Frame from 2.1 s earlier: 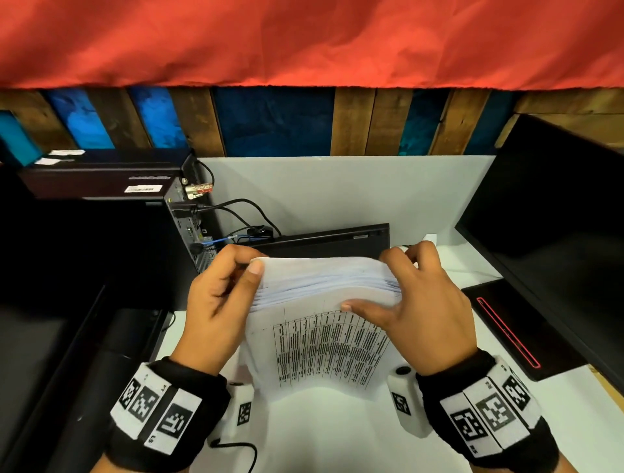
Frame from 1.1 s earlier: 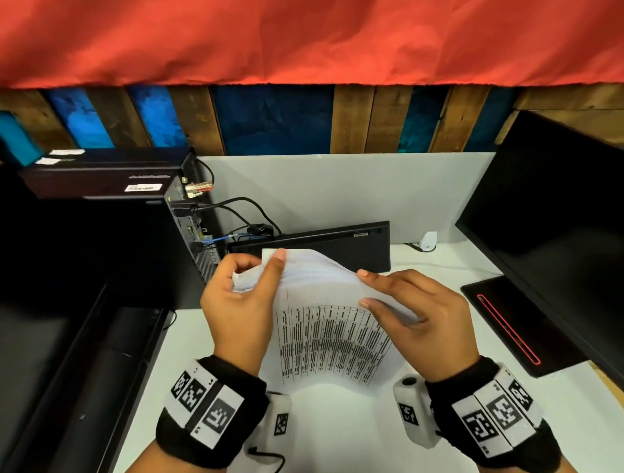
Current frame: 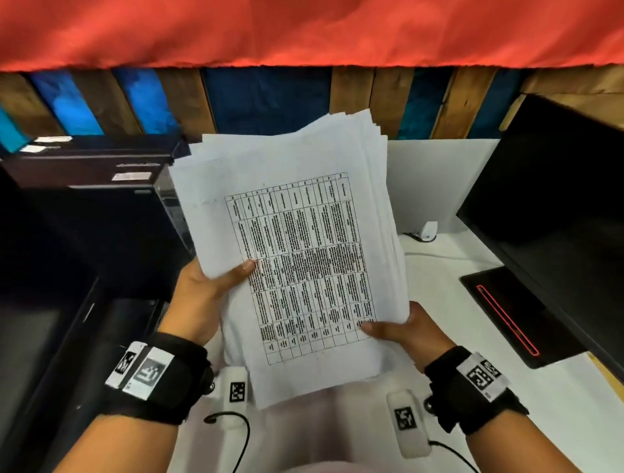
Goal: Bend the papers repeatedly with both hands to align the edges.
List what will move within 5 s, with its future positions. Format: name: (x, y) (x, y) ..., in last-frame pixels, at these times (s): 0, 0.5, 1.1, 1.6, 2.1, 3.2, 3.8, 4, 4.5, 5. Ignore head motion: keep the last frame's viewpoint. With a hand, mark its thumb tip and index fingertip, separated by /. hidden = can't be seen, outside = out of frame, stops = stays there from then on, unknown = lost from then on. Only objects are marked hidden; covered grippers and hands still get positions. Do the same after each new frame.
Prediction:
stack of printed papers: (297, 258) (313, 245) (314, 305) (306, 301) (302, 291) (301, 287) (307, 298) (309, 296) (308, 264) (313, 300)
left hand: (255, 264)/(248, 245) (281, 334)/(278, 318) (277, 286)/(242, 243) (219, 240)/(223, 247) (246, 231)/(235, 236) (245, 239)/(241, 243) (281, 309)/(272, 276) (267, 297)/(264, 274) (271, 329)/(268, 300) (264, 301)/(262, 282)
right hand: (361, 327)/(359, 307) (356, 325)/(363, 306) (361, 283)/(388, 232) (365, 264)/(364, 239) (338, 277)/(351, 244) (327, 271)/(356, 229) (341, 289)/(378, 238) (349, 335)/(347, 301) (344, 327)/(347, 311) (350, 307)/(355, 289)

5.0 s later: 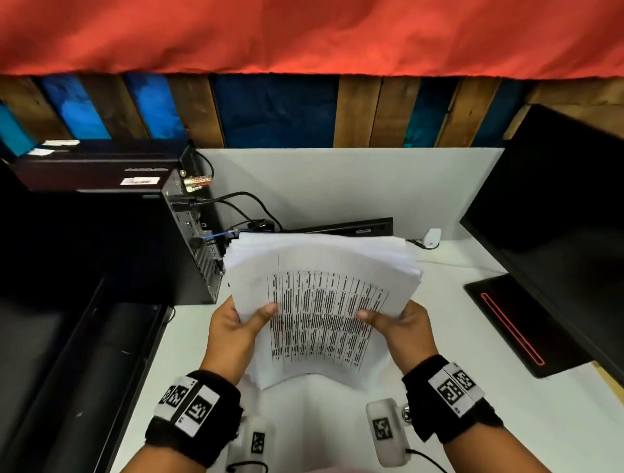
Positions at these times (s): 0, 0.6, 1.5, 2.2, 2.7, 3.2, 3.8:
stack of printed papers: (321, 307) (316, 313) (319, 307) (320, 304) (324, 309) (326, 312) (286, 280)
left hand: (272, 307)/(269, 288) (265, 252)/(248, 248) (250, 248)/(256, 257) (266, 253)/(265, 259) (251, 258)/(255, 257) (292, 316)/(281, 284) (230, 271)/(225, 249)
right hand: (358, 315)/(364, 296) (354, 287)/(366, 259) (359, 289)/(381, 254) (365, 280)/(385, 258) (387, 267)/(404, 254) (402, 275)/(417, 261) (382, 331)/(373, 309)

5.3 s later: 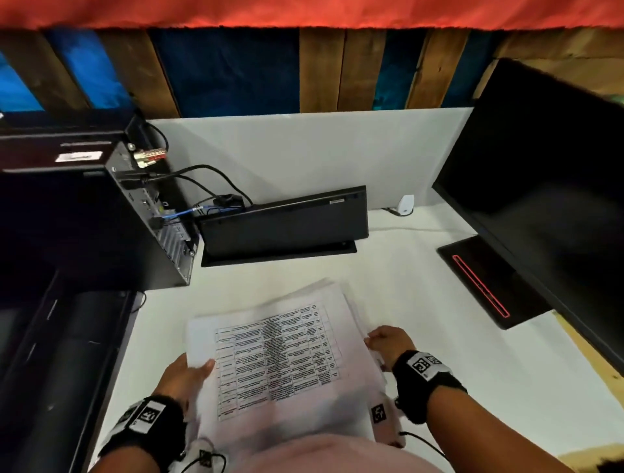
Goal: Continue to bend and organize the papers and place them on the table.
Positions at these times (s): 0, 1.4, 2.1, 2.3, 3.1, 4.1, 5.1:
stack of printed papers: (278, 361) (295, 390) (280, 304) (276, 310) (278, 322) (273, 294) (266, 302)
left hand: (215, 362)/(209, 359) (235, 388)/(224, 364) (212, 302)/(188, 291) (181, 287)/(176, 295) (200, 288)/(184, 286) (216, 303)/(190, 291) (177, 278)/(176, 281)
right hand: (364, 343)/(367, 344) (348, 348)/(362, 340) (356, 293)/(393, 247) (351, 296)/(355, 263) (345, 303)/(368, 251) (341, 297)/(362, 268) (360, 271)/(355, 265)

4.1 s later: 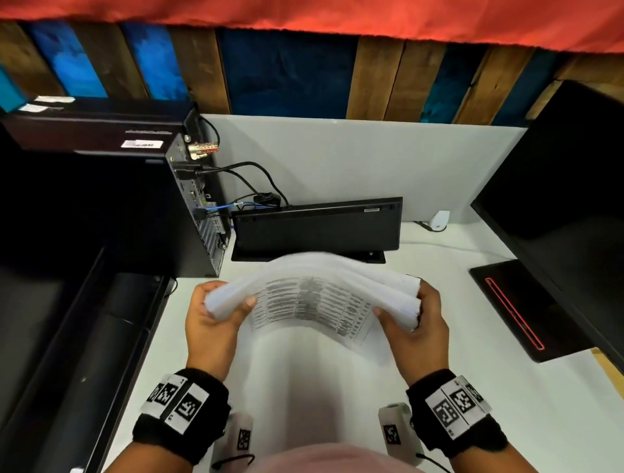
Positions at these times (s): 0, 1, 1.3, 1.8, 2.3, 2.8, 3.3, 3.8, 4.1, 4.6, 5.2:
stack of printed papers: (310, 296) (303, 304) (302, 307) (303, 307) (306, 309) (306, 305) (306, 305) (307, 304) (306, 301) (309, 302) (307, 306)
left hand: (252, 298)/(230, 284) (220, 270)/(217, 273) (222, 271)/(215, 273) (216, 265)/(211, 279) (216, 265)/(214, 277) (225, 264)/(215, 266) (219, 270)/(220, 269) (211, 268)/(216, 266) (220, 265)/(222, 269) (221, 268)/(224, 271) (246, 314)/(240, 294)
right hand: (377, 308)/(403, 281) (399, 284)/(395, 277) (388, 286)/(388, 283) (380, 301)/(391, 273) (365, 309)/(388, 271) (375, 305)/(381, 281) (380, 296)/(379, 278) (378, 303)/(390, 289) (378, 305)/(390, 290) (385, 304)/(386, 283) (369, 309)/(394, 272)

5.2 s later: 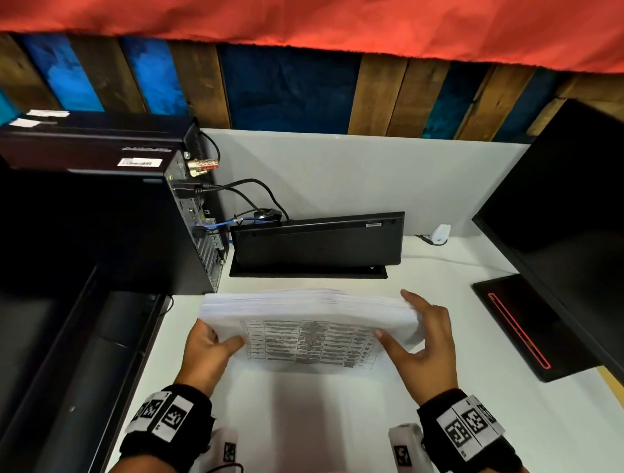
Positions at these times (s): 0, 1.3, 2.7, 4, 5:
stack of printed papers: (311, 330) (318, 325) (322, 315) (342, 305) (352, 308)
left hand: (247, 337)/(240, 317) (252, 330)/(241, 308) (234, 311)/(241, 300) (289, 294)/(284, 262) (310, 302)/(277, 256)
right hand: (376, 333)/(402, 295) (389, 327)/(437, 295) (395, 317)/(411, 295) (389, 299)/(402, 273) (390, 303)/(450, 260)

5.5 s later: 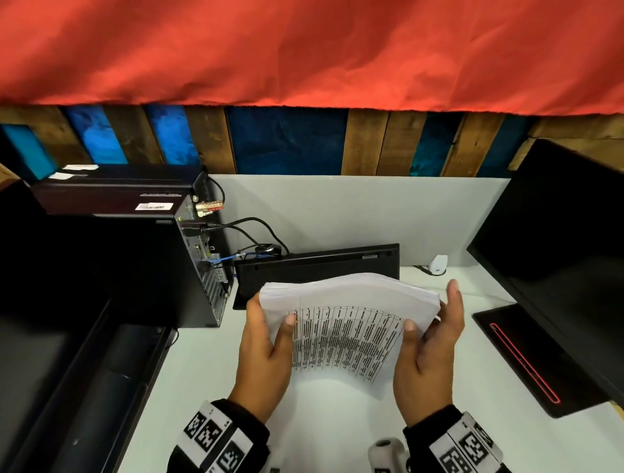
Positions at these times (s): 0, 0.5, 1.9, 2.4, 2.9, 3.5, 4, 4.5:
stack of printed papers: (343, 330) (341, 325) (342, 316) (339, 325) (340, 333) (341, 334) (345, 322) (348, 329)
left hand: (294, 316)/(281, 285) (290, 312)/(302, 274) (284, 339)/(290, 322) (286, 335)/(288, 317) (276, 364)/(271, 380) (299, 391)/(287, 358) (305, 392)/(292, 344) (307, 277)/(293, 267)
right hand: (407, 320)/(443, 282) (390, 309)/(409, 270) (378, 339)/(379, 326) (376, 329)/(389, 307) (383, 345)/(386, 326) (374, 356)/(384, 331) (365, 361)/(387, 332) (393, 312)/(411, 271)

